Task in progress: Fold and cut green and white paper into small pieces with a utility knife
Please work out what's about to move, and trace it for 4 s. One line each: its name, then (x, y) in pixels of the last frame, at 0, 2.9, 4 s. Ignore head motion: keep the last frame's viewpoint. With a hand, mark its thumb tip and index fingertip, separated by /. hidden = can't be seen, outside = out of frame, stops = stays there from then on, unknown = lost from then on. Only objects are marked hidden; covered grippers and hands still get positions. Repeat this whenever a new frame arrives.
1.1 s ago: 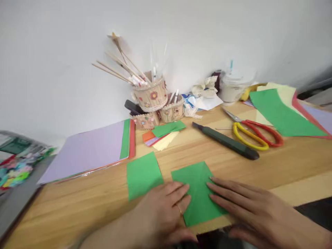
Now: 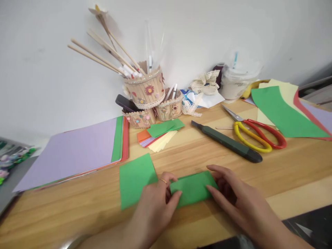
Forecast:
left hand: (176, 190)/(177, 183) (170, 188)/(175, 194) (184, 212)/(195, 201)
right hand: (211, 183)/(207, 170) (212, 194)/(205, 186) (239, 221)/(212, 196)

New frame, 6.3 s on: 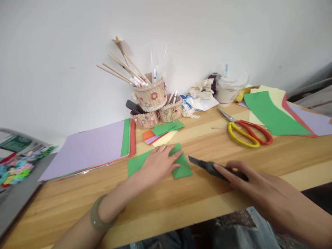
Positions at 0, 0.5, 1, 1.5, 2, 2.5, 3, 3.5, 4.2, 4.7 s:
small green paper square: (179, 162) (180, 162) (180, 162) (179, 162) (179, 162) (180, 162) (180, 162) (181, 162) (180, 162) (192, 131)
dark green utility knife: (219, 171) (223, 192) (223, 193) (222, 190) (217, 192) (213, 181) (200, 160) (210, 141) (224, 147) (224, 147)
left hand: (177, 165)/(180, 151) (177, 165)/(183, 151) (178, 165)/(182, 152) (179, 166)/(182, 153) (183, 171)/(182, 152) (183, 171)/(182, 152) (184, 171)/(179, 146) (184, 172)/(177, 148) (181, 173)/(180, 144) (173, 154)/(175, 141)
right hand: (258, 186)/(216, 166) (265, 207)/(219, 189) (266, 211)/(217, 189) (267, 211)/(218, 188) (257, 212)/(214, 187) (251, 202)/(211, 179) (220, 170)/(198, 157) (220, 146)/(205, 136) (190, 157)/(186, 143) (194, 130)/(186, 130)

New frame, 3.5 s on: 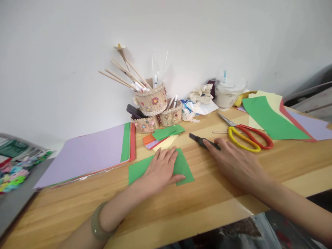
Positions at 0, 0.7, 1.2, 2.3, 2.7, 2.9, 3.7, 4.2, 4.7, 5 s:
small green paper square: (182, 167) (181, 167) (192, 136) (170, 131) stops
second small green paper square: (140, 171) (140, 171) (140, 171) (181, 167) (189, 173) stops
dark green utility knife: (211, 146) (224, 152) stops
left hand: (185, 178)/(178, 153) (182, 179)/(181, 149) (174, 160)/(176, 147) (202, 202)/(196, 188) (182, 178)/(180, 187) (178, 175)/(179, 183) (172, 172)/(176, 173) (171, 173)/(174, 176) stops
right hand: (221, 151)/(205, 141) (191, 163)/(186, 148) (195, 135)/(187, 135) (195, 186)/(183, 173) (203, 185)/(195, 179) (204, 169)/(198, 160) (203, 167)/(201, 167) stops

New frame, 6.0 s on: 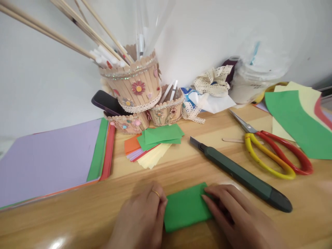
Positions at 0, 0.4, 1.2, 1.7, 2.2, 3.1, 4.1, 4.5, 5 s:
second small green paper square: (187, 207) (187, 207) (187, 202) (186, 204) (186, 208) (181, 234) (168, 188) stops
dark green utility knife: (242, 176) (242, 176) (242, 176) (242, 176) (242, 176) (234, 171) outside outside outside
left hand: (157, 198)/(161, 207) (179, 210)/(197, 214) (178, 224)/(187, 215) outside/(173, 221) outside/(174, 225) (157, 238)/outside (171, 205)/(175, 177) (172, 207)/(175, 177) (172, 204)/(173, 173)
right hand: (212, 203)/(203, 194) (210, 197)/(205, 192) (213, 242)/(194, 219) (238, 245)/(208, 219) outside/(188, 238) (230, 180)/(226, 159) outside outside outside

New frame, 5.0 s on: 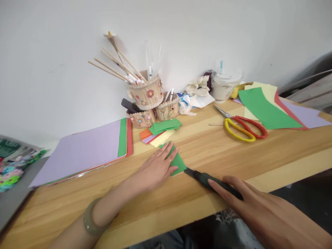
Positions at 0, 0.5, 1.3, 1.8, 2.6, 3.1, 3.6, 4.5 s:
second small green paper square: (174, 160) (175, 160) (179, 164) (181, 164) (171, 122) (156, 126) (168, 125) (168, 125)
dark green utility knife: (214, 184) (203, 171) (197, 140) (167, 144) stops
large green paper sheet: (122, 138) (122, 138) (122, 138) (122, 138) (122, 138) (122, 138) (122, 138) (116, 144)
left hand: (177, 167)/(177, 150) (177, 167)/(174, 146) (180, 171)/(179, 152) (174, 175)/(182, 148) (163, 146)/(162, 132) (110, 168)/(114, 138) (102, 167)/(105, 144) (96, 157)/(104, 148)
right hand: (255, 206)/(210, 183) (235, 188)/(201, 167) (217, 150)/(199, 139) (188, 158)/(179, 147) (171, 122)/(173, 114) (152, 132)/(152, 134) (124, 155)/(121, 145) (122, 153)/(120, 146)

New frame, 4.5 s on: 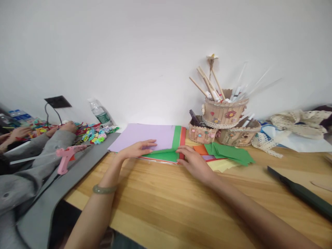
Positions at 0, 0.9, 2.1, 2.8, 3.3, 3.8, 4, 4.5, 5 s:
large green paper sheet: (169, 147) (170, 147) (171, 148) (168, 181) (193, 214) outside outside (240, 237) (225, 225)
large lavender paper sheet: (146, 138) (146, 139) (145, 141) (146, 142) (145, 145) stops
left hand: (154, 152)/(158, 146) (155, 155)/(159, 146) (157, 154)/(160, 143) (156, 154)/(159, 144) (157, 148)/(157, 137) outside outside (230, 215)/(226, 194) (215, 200)/(219, 189)
right hand: (175, 159)/(174, 152) (176, 157)/(175, 149) (169, 166)/(170, 158) (178, 232)/(178, 240) unknown

